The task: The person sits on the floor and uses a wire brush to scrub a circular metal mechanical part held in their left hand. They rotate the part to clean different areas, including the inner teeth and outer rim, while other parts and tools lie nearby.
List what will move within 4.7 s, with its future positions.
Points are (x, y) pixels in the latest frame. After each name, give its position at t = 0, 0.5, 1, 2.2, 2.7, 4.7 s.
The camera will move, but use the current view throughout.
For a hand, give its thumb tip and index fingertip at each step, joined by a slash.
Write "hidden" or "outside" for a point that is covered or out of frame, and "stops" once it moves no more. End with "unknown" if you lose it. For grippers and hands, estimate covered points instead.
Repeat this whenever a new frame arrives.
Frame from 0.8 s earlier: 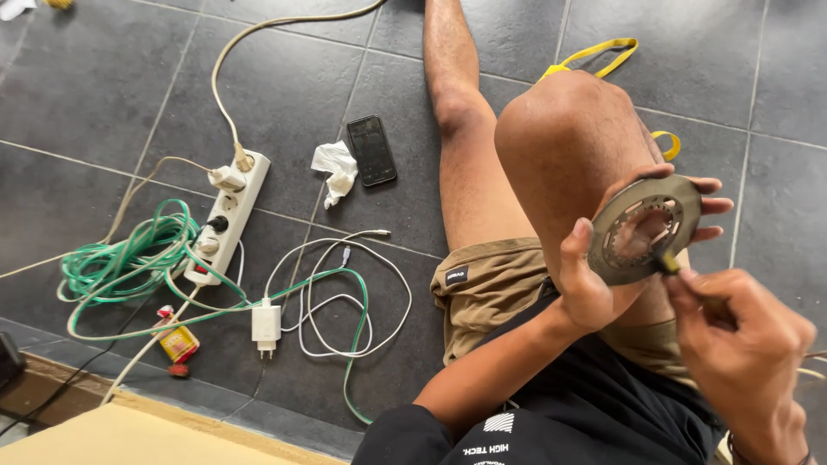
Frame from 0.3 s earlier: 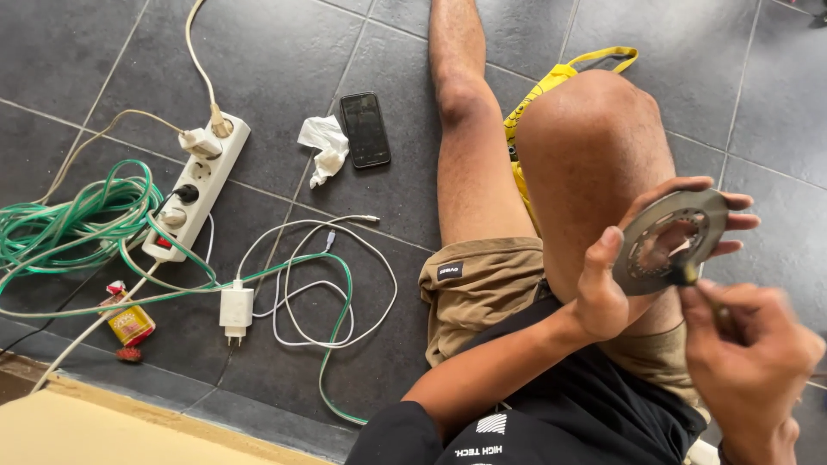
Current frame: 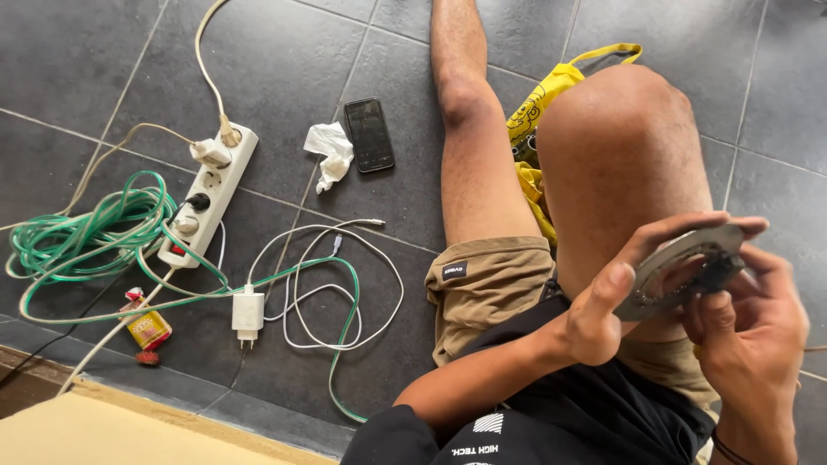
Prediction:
round toothed metal disc: (677, 271) (732, 277) (688, 270) (716, 274) (714, 273) (616, 259)
yellow-handled wire brush: (715, 278) (803, 293) (756, 295) (782, 295) (780, 295) outside
black smartphone: (368, 136) (368, 136) (368, 136) (402, 126) (384, 130) hidden
left hand: (625, 263)/(718, 224) (538, 228)/(570, 198) (411, 153)/(342, 143) (419, 159)/(381, 137) (408, 153)/(366, 135) (665, 228)/(671, 204)
right hand: (716, 291)/(728, 254) (796, 292)/(776, 308) (742, 294)/(745, 296) (773, 300)/(765, 296) (772, 296)/(766, 297) outside

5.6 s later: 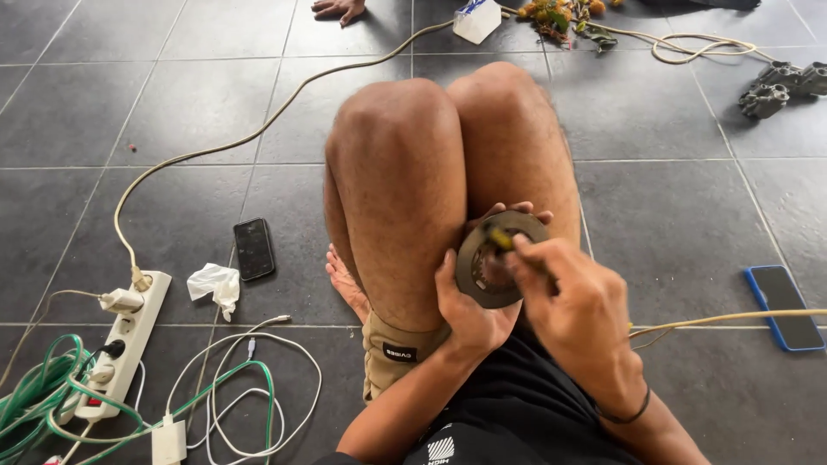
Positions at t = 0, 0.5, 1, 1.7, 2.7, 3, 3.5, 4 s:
yellow-handled wire brush: (509, 244) (514, 237) (503, 262) (487, 269) (501, 242) (498, 243) (487, 265) (476, 273)
left hand: (449, 250)/(506, 213) (455, 256)/(502, 218) (454, 246)/(507, 214) (408, 257)/(510, 218) (417, 257)/(516, 217) stops
right hand: (512, 263)/(520, 253) (507, 266)/(514, 257) (512, 276)/(510, 257) (509, 276)/(506, 262) (512, 273)/(509, 267) (511, 270)/(508, 253) (509, 285)/(497, 264) (499, 285)/(496, 273)

